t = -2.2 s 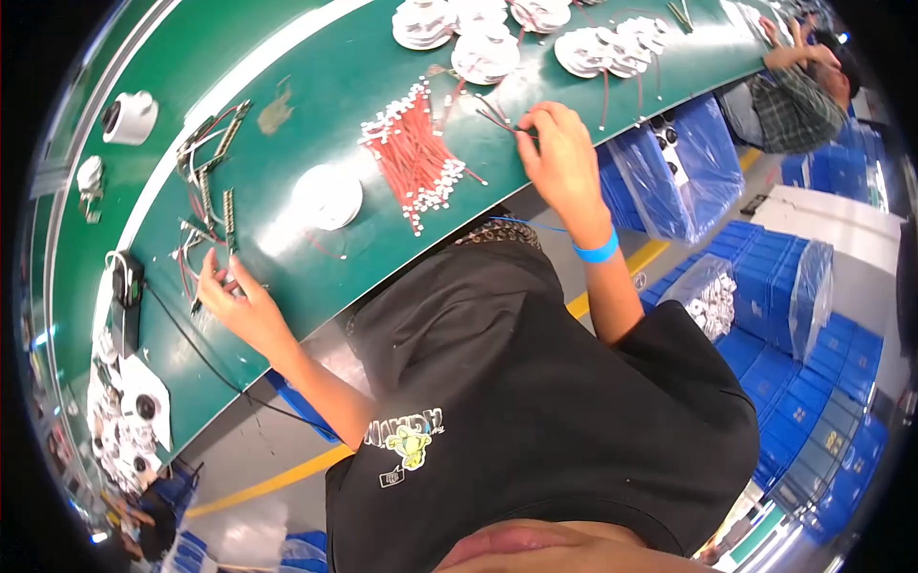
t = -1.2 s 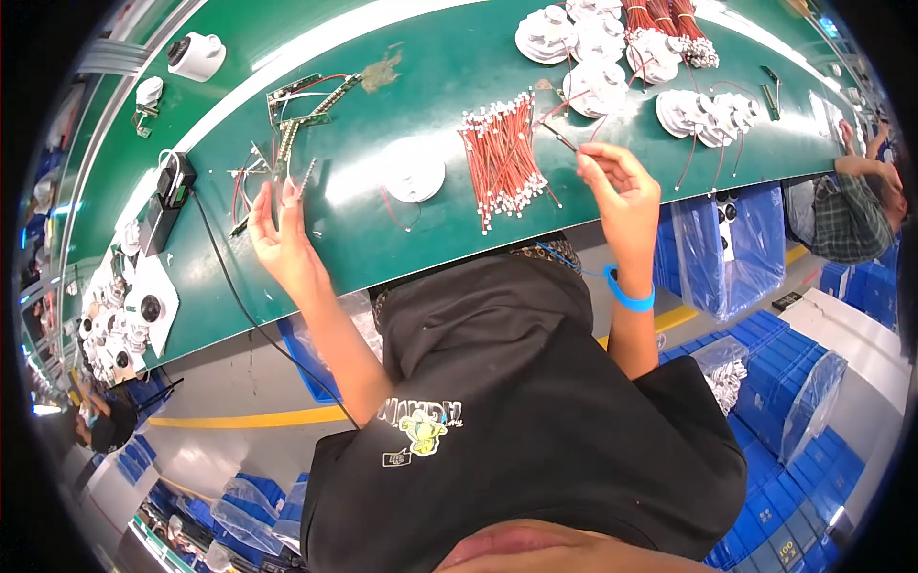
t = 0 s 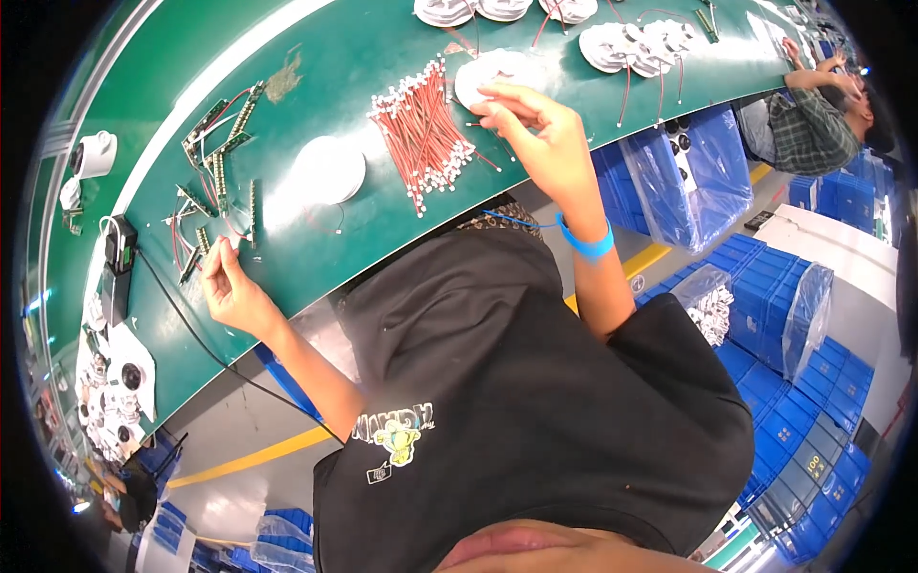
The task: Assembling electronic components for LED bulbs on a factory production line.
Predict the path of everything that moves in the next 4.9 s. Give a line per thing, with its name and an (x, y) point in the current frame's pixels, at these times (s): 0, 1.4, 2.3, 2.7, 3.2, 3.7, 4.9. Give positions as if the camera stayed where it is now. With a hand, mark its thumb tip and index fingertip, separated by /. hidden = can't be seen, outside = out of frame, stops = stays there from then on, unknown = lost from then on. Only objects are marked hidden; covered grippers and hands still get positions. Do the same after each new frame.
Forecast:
white round plastic housing: (331, 170) (343, 192) (348, 209) (348, 207) (345, 202) (325, 196) (332, 196)
green circuit board strips joined by wires: (208, 244) (199, 254) (199, 254) (199, 254) (199, 254) (199, 254) (193, 260)
red wire with white connectors: (476, 115) (413, 154) hidden hidden (375, 193) (382, 169) (382, 169)
left hand: (222, 246)/(222, 241) (376, 213)/(326, 158) (376, 248)/(348, 177) (376, 245)/(346, 175) (379, 233)/(333, 158) (358, 219)/(303, 165) (197, 261)/(182, 276)
right hand: (493, 109)/(484, 93) (422, 159)/(410, 152) (377, 211)/(378, 211) (372, 211)/(378, 217) (381, 206)/(373, 193) (511, 116)/(492, 112) (395, 220)/(385, 206)

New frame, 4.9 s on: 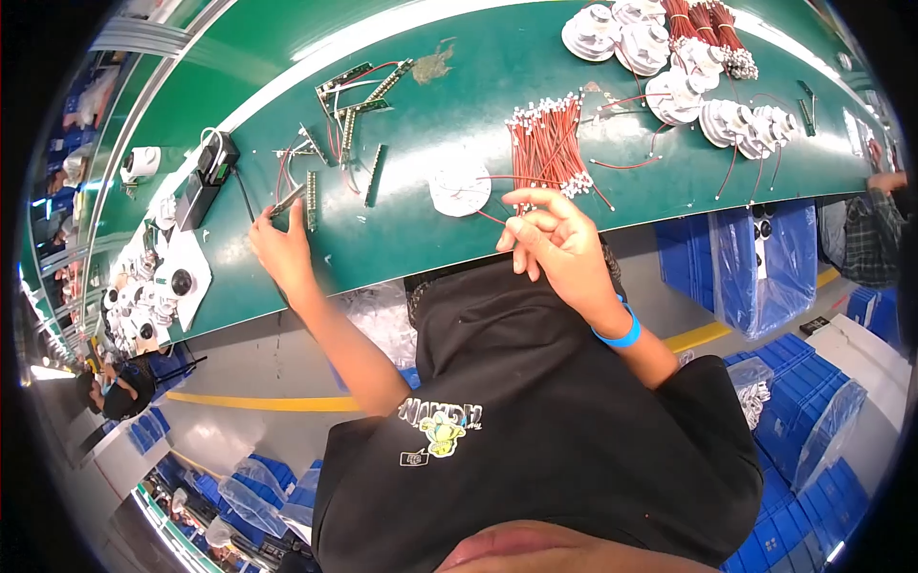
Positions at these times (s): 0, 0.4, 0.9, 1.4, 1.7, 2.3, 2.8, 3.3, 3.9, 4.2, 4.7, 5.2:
green circuit board strips joined by wires: (290, 198) (290, 187) (273, 176) (261, 177) (383, 176) (366, 184) (369, 186) (367, 178) (372, 173) (383, 180) (374, 185) (373, 185)
left hand: (293, 200)/(272, 209) (277, 195)/(265, 198) (269, 186)/(246, 184) (251, 200)/(229, 189) (386, 211)/(380, 189) (341, 180)/(330, 170) (347, 169)/(345, 165) (343, 160)/(339, 149) (349, 170)/(347, 157) (359, 173)/(359, 164) (346, 168)/(350, 162) (347, 184)/(347, 159)
right hand: (512, 224)/(504, 209) (522, 232)/(527, 224) (510, 239)/(495, 221) (510, 204)/(490, 174) (504, 180)/(493, 168) (479, 200)/(464, 203) (488, 211)/(484, 210) (462, 219)/(444, 214) (458, 214)/(438, 208) (459, 216)/(443, 212) (464, 217)/(450, 215) (446, 215)/(438, 204)

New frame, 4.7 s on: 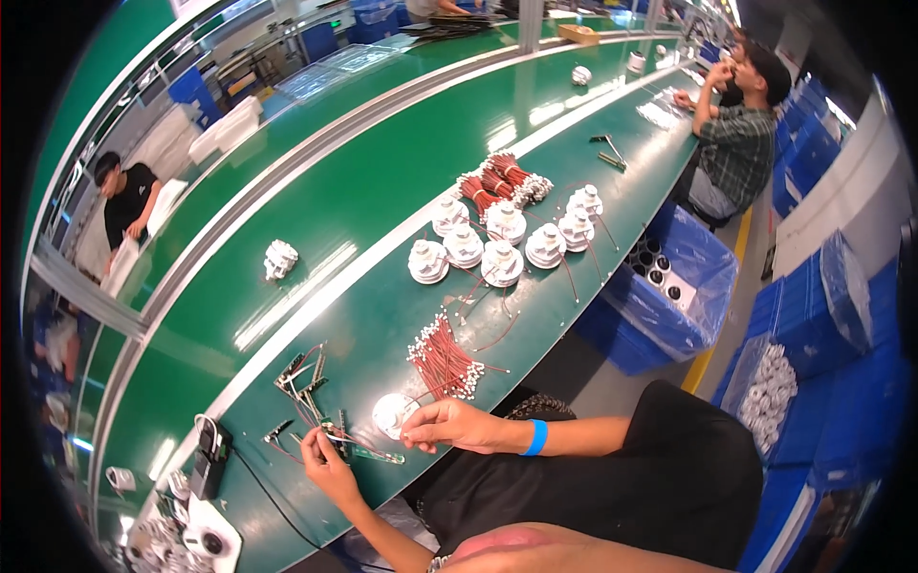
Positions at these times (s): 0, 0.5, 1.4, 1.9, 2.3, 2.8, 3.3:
green circuit board strips joined by wires: (344, 441) (343, 441) (382, 456) (376, 446) (374, 444) (385, 456) (369, 476)
left hand: (318, 436)/(320, 430) (324, 447)/(316, 428) (356, 454)/(358, 435) (364, 451)/(362, 434) (371, 456)/(362, 441) (362, 463)/(350, 442) (343, 468)/(345, 442)
right hand: (411, 436)/(402, 439) (397, 440)/(390, 435) (382, 437)/(375, 432) (386, 435)/(378, 430) (387, 442)/(378, 434) (395, 415)/(379, 394) (447, 392)/(445, 383)

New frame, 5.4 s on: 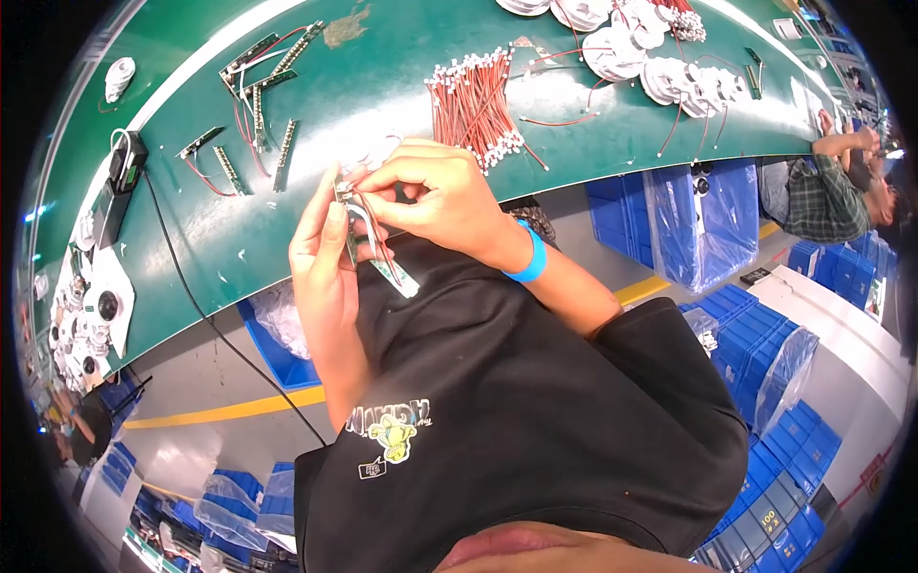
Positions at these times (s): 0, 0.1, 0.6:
white round plastic housing: (373, 155) (373, 155) (350, 142)
green circuit board strips joined by wires: (367, 229) (375, 230) (351, 170)
left hand: (334, 206)/(338, 167) (341, 205)/(344, 167) (394, 183)/(319, 123)
right hand: (371, 199)/(367, 187) (371, 199)/(371, 185) (368, 160)/(367, 107)

